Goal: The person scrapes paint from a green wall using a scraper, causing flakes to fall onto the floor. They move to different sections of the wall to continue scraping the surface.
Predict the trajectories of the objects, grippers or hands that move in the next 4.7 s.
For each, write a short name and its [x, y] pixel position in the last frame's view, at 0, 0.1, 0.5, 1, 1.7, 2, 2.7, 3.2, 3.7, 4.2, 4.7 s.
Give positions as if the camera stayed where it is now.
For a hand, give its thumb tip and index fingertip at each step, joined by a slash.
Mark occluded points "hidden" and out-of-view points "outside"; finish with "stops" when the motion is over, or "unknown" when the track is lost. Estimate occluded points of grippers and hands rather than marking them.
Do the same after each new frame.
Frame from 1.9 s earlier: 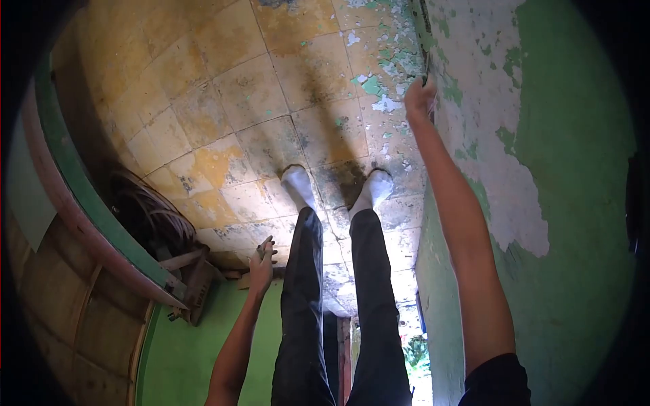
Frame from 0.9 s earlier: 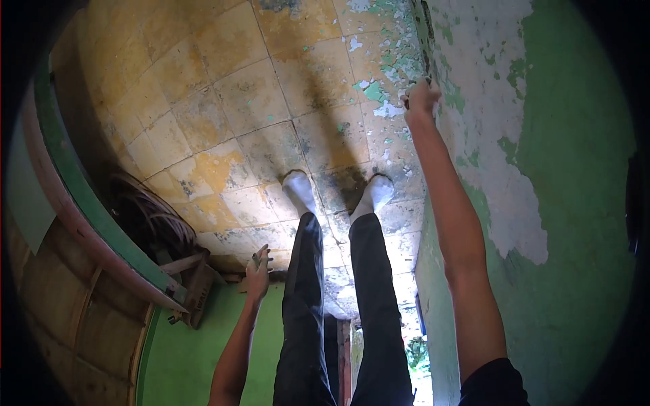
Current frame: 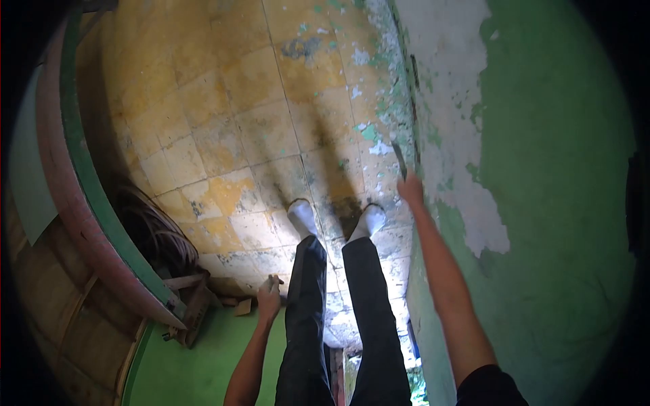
metal paint scraper with dark handle: [401, 165] [406, 213] [418, 335] [421, 405] [411, 208] hidden [95, 225] outside outside outside outside
small white-tipped hand tool: [271, 281] [270, 286] [235, 328] [163, 340] hidden hidden hidden hidden hidden hidden hidden
left hand: [275, 277]/[280, 285] [274, 280]/[278, 291] [236, 326]/[243, 334] [163, 341]/[180, 342] [65, 302]/[80, 311] [30, 263]/[42, 274] unknown
right hand: [400, 178]/[408, 164] [402, 228]/[409, 223] [412, 348]/[421, 343] outside [395, 248]/[408, 249] unknown

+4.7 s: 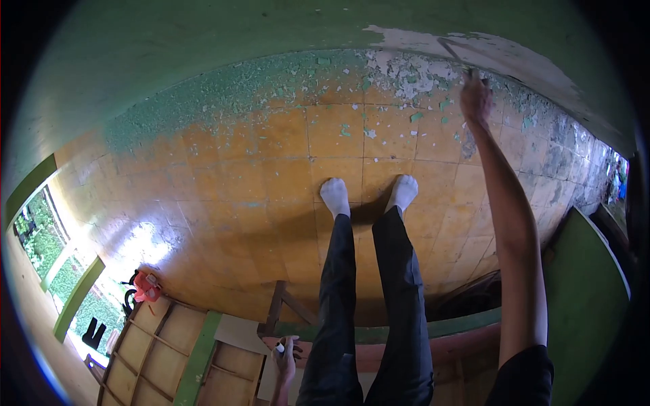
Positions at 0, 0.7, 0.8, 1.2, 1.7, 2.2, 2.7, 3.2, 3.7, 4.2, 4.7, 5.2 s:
metal paint scraper with dark handle: [458, 60] [432, 52] [420, 50] [395, 45] [384, 47] [384, 44] [380, 46] [380, 43] [366, 46] [353, 46] [368, 44] [362, 47]
small white-tipped hand tool: [280, 348] [277, 342] [279, 341] [274, 340] [274, 341] [295, 282] [309, 258] [297, 271] [299, 270] [302, 266] [296, 266] [296, 268]
left hand: [289, 339]/[297, 339] [285, 332]/[293, 333] [287, 333]/[295, 333] [282, 330]/[291, 330] [282, 330]/[293, 331] [303, 274]/[310, 280] [318, 251]/[324, 254] [306, 263]/[312, 267] [307, 263]/[313, 266] [311, 259]/[315, 262] [303, 259]/[308, 263] [305, 262]/[309, 267]
right hand: [466, 76]/[468, 69] [441, 68]/[444, 63] [426, 60]/[429, 55] [399, 59]/[402, 48] [393, 59]/[389, 40] [389, 66]/[390, 48] [382, 69]/[385, 53] [385, 64]/[387, 47] [370, 66]/[372, 54] [357, 64]/[358, 50] [372, 65]/[374, 52] [369, 63]/[368, 50]

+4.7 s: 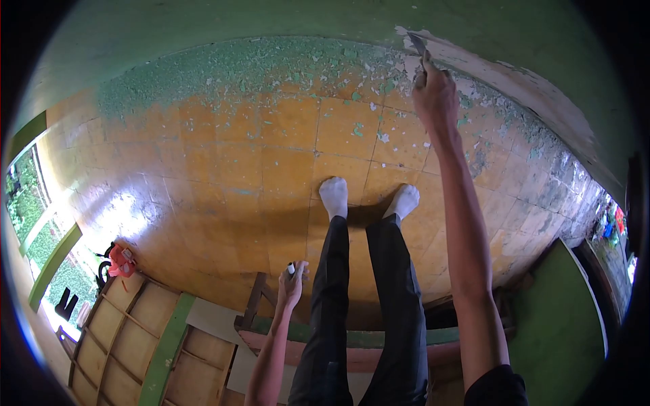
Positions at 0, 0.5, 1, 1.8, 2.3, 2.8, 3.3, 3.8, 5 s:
metal paint scraper with dark handle: [421, 49] [411, 50] [418, 49] [422, 56] [420, 51] [403, 48] [442, 59] [438, 54] [418, 46]
small white-tipped hand tool: [291, 269] [291, 270] [297, 267] [293, 265] [295, 266] [297, 263] [309, 241] [296, 251] [296, 258]
left hand: [301, 262]/[305, 266] [302, 266]/[305, 270] [307, 260]/[310, 265] [304, 259]/[307, 263] [306, 260]/[308, 265] [309, 257]/[311, 263] [321, 234]/[327, 238] [307, 245]/[310, 250] [307, 251]/[311, 257]
right hand: [422, 73]/[424, 59] [416, 69]/[415, 54] [419, 73]/[421, 57] [422, 73]/[426, 59] [423, 74]/[426, 56] [409, 67]/[411, 49] [451, 83]/[450, 72] [448, 70]/[447, 61] [432, 64]/[430, 53]

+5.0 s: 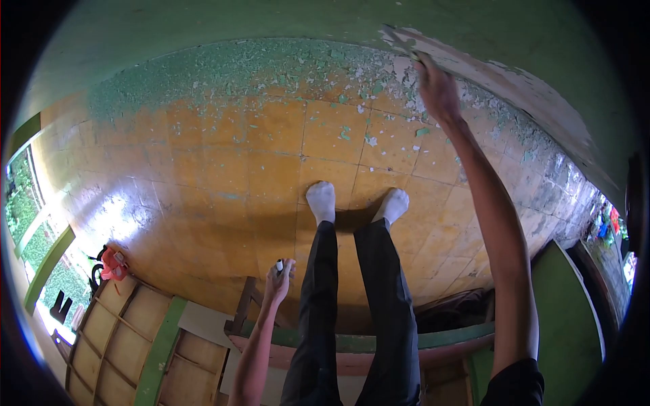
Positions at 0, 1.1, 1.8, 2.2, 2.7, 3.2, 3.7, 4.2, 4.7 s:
metal paint scraper with dark handle: [405, 46] [412, 51] [407, 195] [448, 189] [406, 61] [384, 43] [368, 35] [356, 36] [344, 32]
small white-tipped hand tool: [280, 266] [281, 272] [292, 304] [303, 303] hidden hidden hidden hidden hidden
left hand: [291, 259]/[296, 265] [290, 266]/[294, 270] [295, 299]/[305, 298] [303, 297]/[314, 296] [366, 148]/[358, 141] [387, 40]/[398, 46] [376, 35]/[388, 41] [361, 35]/[372, 39] [359, 32]/[368, 31]
right hand: [420, 65]/[418, 53] [420, 68]/[420, 55] [407, 200]/[406, 190] [448, 197]/[446, 181] [407, 76]/[404, 55] [389, 58]/[378, 45] [378, 56]/[366, 43] [364, 55]/[356, 44] [356, 51]/[349, 39]

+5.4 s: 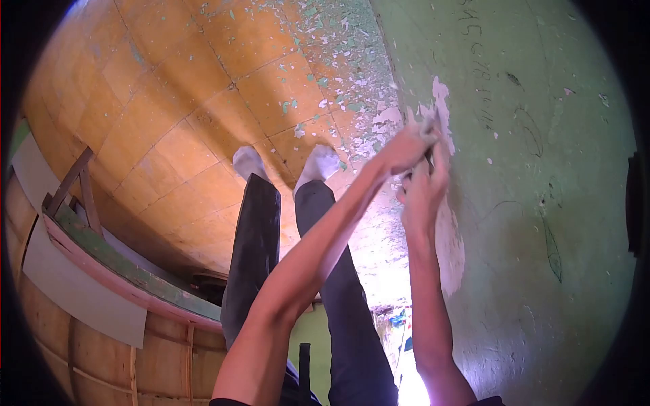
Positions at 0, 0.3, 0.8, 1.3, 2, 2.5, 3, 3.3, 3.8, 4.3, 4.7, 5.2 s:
metal paint scraper with dark handle: [434, 134] [427, 122] [429, 136] [418, 122] [424, 152] [431, 163] [430, 154] [411, 149] [364, 237] [410, 218] [416, 148] [413, 136]
left hand: [439, 138]/[437, 144] [430, 123]/[430, 130] [432, 130]/[430, 135] [422, 123]/[422, 127] [429, 152]/[429, 154] [432, 161]/[429, 165] [431, 159]/[430, 160] [414, 153]/[415, 150] [370, 228]/[371, 227] [417, 209]/[415, 207] [419, 149]/[421, 151] [416, 141]/[417, 142]
right hand: [425, 157]/[430, 135] [420, 146]/[424, 123] [420, 156]/[421, 140] [412, 138]/[415, 123] [416, 172]/[423, 155] [422, 181]/[429, 162] [417, 179]/[424, 159] [409, 163]/[410, 147] [357, 252]/[365, 225] [415, 223]/[403, 208] [416, 160]/[412, 147] [410, 152]/[408, 139]

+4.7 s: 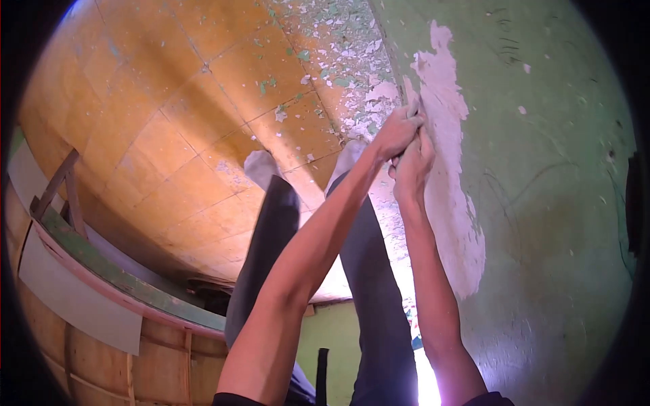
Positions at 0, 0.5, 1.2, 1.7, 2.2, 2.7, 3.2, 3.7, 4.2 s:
metal paint scraper with dark handle: [417, 118] [412, 106] [407, 83] [397, 80] [398, 85] [402, 74] [403, 74] [422, 90] [420, 98]
left hand: [421, 119]/[423, 123] [417, 113]/[418, 115] [411, 85]/[412, 89] [401, 81]/[403, 81] [399, 87]/[401, 86] [402, 74]/[408, 75] [405, 81]/[406, 82] [422, 94]/[423, 95] [420, 100]/[418, 105]
right hand: [418, 131]/[412, 117] [411, 123]/[407, 110] [404, 98]/[401, 86] [396, 95]/[393, 85] [395, 97]/[390, 87] [399, 87]/[394, 77] [396, 96]/[394, 81] [417, 120]/[413, 100] [414, 124]/[411, 105]

